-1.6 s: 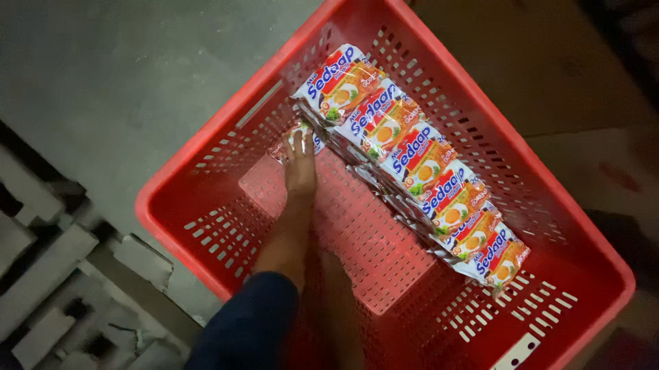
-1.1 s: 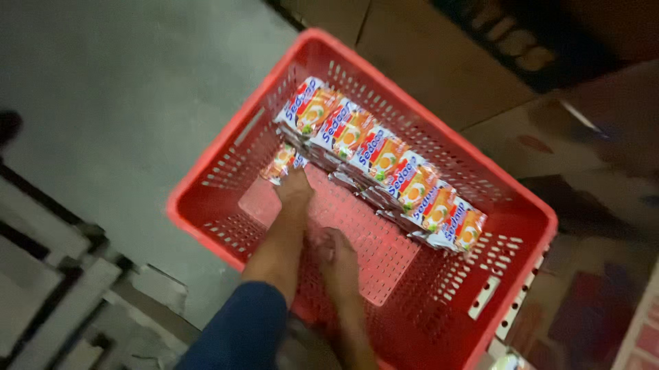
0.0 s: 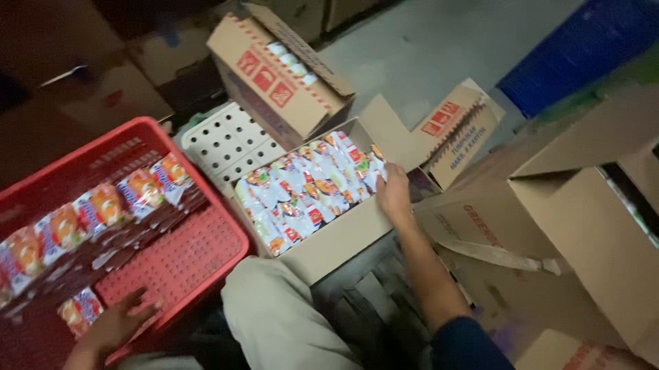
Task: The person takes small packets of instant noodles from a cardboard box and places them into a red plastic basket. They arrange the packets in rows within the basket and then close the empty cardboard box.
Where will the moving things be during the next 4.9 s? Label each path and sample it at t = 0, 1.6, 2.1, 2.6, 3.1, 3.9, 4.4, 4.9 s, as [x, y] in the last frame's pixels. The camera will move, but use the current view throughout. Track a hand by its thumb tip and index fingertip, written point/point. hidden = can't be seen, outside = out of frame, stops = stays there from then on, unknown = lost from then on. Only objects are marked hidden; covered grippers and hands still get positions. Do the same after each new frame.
Sedaap instant noodle packet: [377, 164] [379, 167] [379, 164] [380, 159] [378, 157] [303, 149] [106, 302] [41, 341]
left hand: [167, 306]/[152, 287] [128, 310]/[120, 311] unknown
right hand: [379, 177]/[383, 164] [383, 174]/[392, 176] [387, 175]/[394, 172] [396, 177]/[395, 166] [368, 176]/[385, 166] [316, 176]/[308, 170] [139, 301]/[128, 297] [81, 315]/[71, 316]

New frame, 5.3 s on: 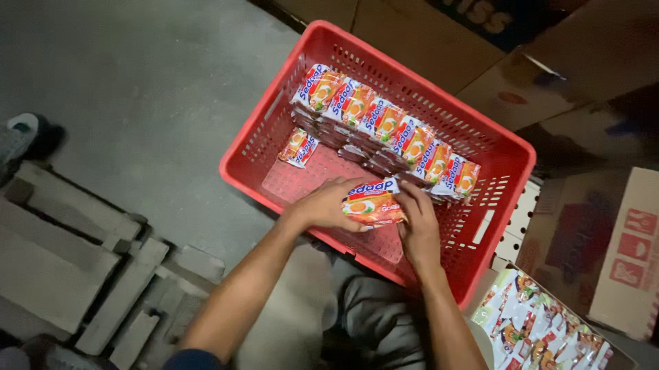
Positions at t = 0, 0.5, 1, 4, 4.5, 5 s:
Sedaap instant noodle packet: [374, 202] [334, 190] [324, 174] [319, 165] [329, 159] [329, 159]
left hand: [365, 239]/[367, 185] [336, 216]/[318, 184] [325, 178]/[326, 166] [314, 162]/[283, 158] [341, 164]/[321, 168] [404, 220]/[403, 189]
right hand: [397, 220]/[396, 201] [382, 232]/[386, 211] [384, 239]/[380, 216] unknown

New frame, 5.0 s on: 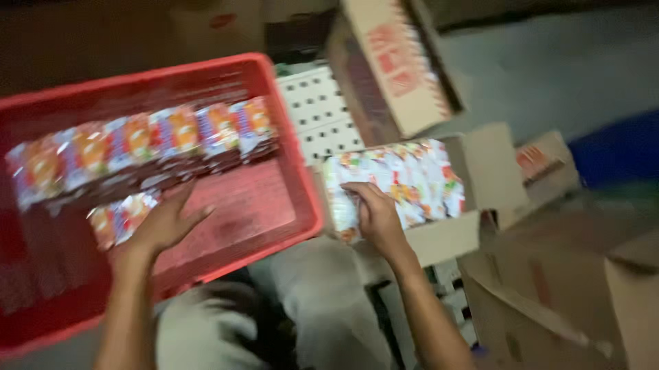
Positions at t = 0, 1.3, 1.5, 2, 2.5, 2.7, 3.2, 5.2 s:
Sedaap instant noodle packet: hidden [463, 191] [479, 187] [295, 162] [176, 216] [175, 212] [160, 219] [107, 225]
left hand: [211, 215]/[194, 187] [213, 241]/[204, 226] [203, 247]/[197, 230] [218, 245]/[209, 219] [186, 250]/[150, 228] [183, 241]/[140, 219] [177, 252]/[127, 225] [120, 221]/[95, 241]
right hand: [365, 208]/[346, 195] [478, 196]/[477, 194] [499, 195]/[494, 190] [309, 186]/[324, 177] [199, 255]/[212, 228] [193, 258]/[204, 231] [219, 222]/[217, 211] unknown

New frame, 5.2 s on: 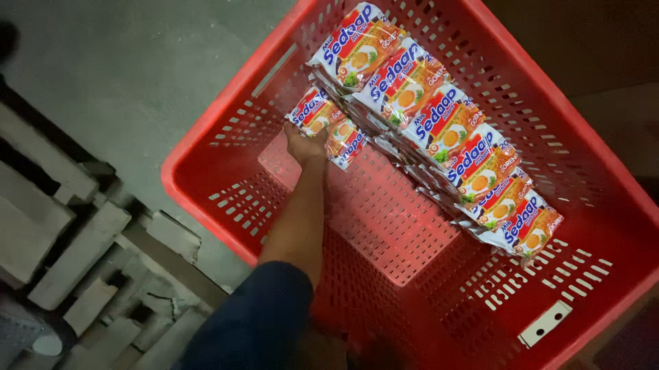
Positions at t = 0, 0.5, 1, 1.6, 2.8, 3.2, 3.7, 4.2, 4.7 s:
Sedaap instant noodle packet: [314, 113] [314, 113] [330, 119] stops
Sedaap instant noodle packet: hidden hidden hidden hidden outside outside outside [437, 275] [380, 230]
left hand: [327, 128]/[296, 117] [317, 121]/[288, 120] [352, 121]/[305, 129] [420, 334]/[425, 274] [373, 254]/[392, 223] [394, 294]/[398, 258] outside/[466, 313] [437, 271]/[395, 240] [395, 234]/[388, 196]

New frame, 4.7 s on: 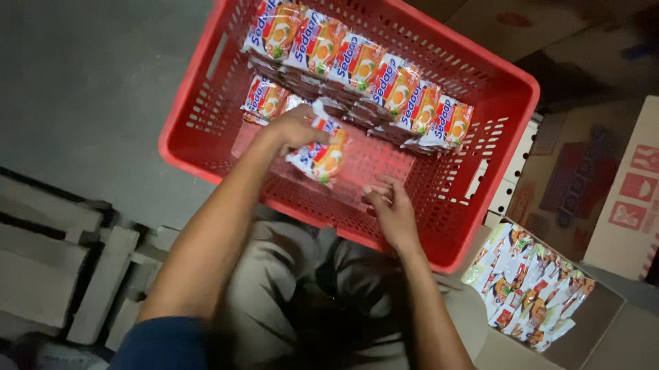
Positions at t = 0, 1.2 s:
left hand: [330, 145]/[318, 123] [317, 143]/[294, 164]
right hand: [365, 194]/[374, 181] [388, 255]/[393, 239]

